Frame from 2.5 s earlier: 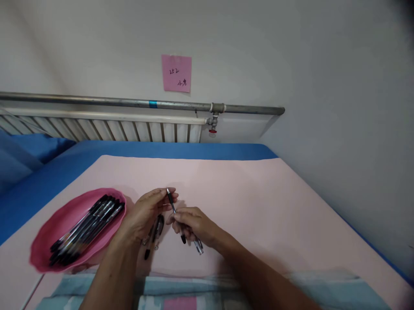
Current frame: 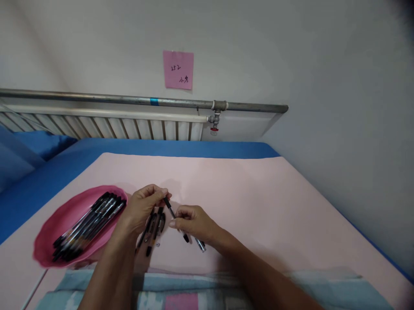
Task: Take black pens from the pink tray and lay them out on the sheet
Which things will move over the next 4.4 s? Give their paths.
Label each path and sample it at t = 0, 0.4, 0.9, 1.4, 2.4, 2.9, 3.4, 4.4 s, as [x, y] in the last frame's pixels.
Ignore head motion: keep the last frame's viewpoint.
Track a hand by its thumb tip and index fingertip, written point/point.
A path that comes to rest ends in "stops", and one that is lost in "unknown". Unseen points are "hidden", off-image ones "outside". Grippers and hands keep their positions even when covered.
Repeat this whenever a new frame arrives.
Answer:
black pen with clear barrel: [177, 220] [176, 218] [177, 221] [176, 220] [175, 220] [173, 223] [173, 224] [173, 231]
thin black ink refill: hidden hidden hidden hidden hidden [161, 204] [134, 197] [150, 204]
left hand: [169, 189]/[165, 197] [167, 188]/[173, 188] [169, 189]/[164, 199] [169, 191]/[170, 194] [162, 189]/[161, 194] [150, 182]/[146, 186] [123, 179]/[117, 184] [142, 180]/[139, 184]
right hand: [172, 223]/[180, 226] [173, 221]/[178, 227] [172, 222]/[179, 227] [173, 223]/[179, 227] [171, 226]/[177, 226] [170, 228]/[175, 228] [169, 231]/[172, 228] [167, 232]/[164, 215]

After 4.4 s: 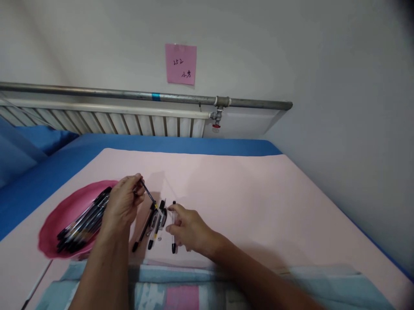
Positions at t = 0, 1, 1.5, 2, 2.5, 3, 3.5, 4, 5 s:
black pen with clear barrel: [174, 226] [166, 229] stops
thin black ink refill: [152, 199] [169, 215] [177, 220] [173, 235] [171, 235] [169, 235] stops
left hand: [144, 175]/[141, 179] [173, 184]/[169, 191] [171, 183]/[169, 190] [173, 187]/[171, 192] [174, 189]/[171, 193] [174, 189]/[173, 195] [178, 185]/[176, 194] [177, 183]/[179, 191] [185, 189]/[184, 198]
right hand: [168, 227]/[166, 210] [171, 212]/[168, 211] [176, 215]/[175, 205] [174, 221]/[173, 223] [176, 237]/[170, 232] [173, 231]/[172, 231] [177, 211]/[174, 209] [179, 208]/[175, 200] [183, 204]/[181, 204]

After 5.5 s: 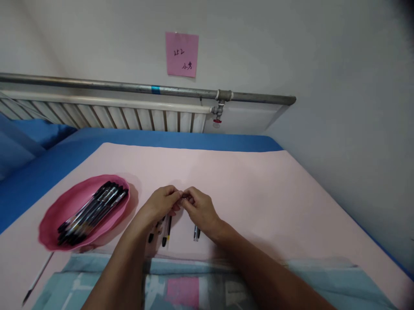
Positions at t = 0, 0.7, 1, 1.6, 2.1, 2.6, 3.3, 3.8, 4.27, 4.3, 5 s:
right hand: [183, 199]/[181, 198] [185, 197]/[181, 197] [184, 198]/[181, 198] [182, 200]/[180, 201] [181, 205]/[178, 207] [181, 205]/[180, 209] [179, 205]/[179, 209] [181, 206]/[181, 210] stops

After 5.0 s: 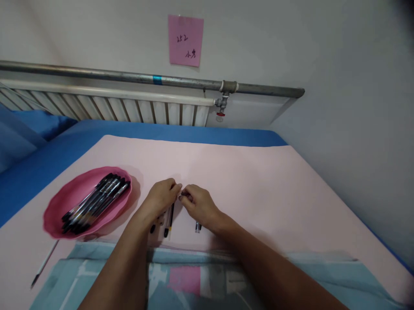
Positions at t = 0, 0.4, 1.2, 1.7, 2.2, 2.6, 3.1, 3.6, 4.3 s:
right hand: [184, 197]/[185, 200] [184, 195]/[185, 199] [183, 197]/[183, 200] [183, 196]/[182, 199] [184, 199]/[180, 201] [182, 200]/[178, 201] [183, 198]/[178, 199] [183, 200]/[179, 201] [183, 214]/[172, 218]

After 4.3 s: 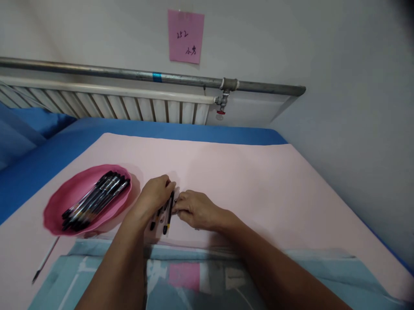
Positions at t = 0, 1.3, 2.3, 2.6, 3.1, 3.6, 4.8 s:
left hand: [174, 181]/[171, 187] [174, 181]/[171, 188] [130, 181]/[129, 185] [132, 186]/[130, 189] [127, 180]/[128, 184] [123, 178]/[121, 181] [118, 178]/[116, 180]

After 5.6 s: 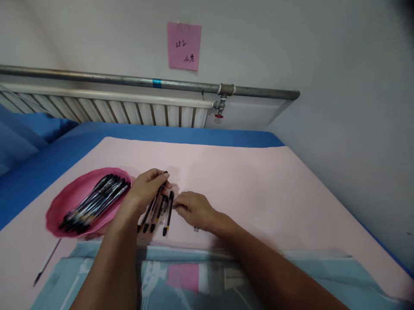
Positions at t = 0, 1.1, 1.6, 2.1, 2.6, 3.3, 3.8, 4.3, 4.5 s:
capped black pen: [155, 201] [177, 196] [177, 197] [176, 197] [177, 199] stops
left hand: [171, 174]/[168, 179] [182, 171]/[182, 176] [183, 172]/[181, 177] [183, 173]/[181, 177] [185, 178]/[185, 180] [186, 183]/[182, 188] stops

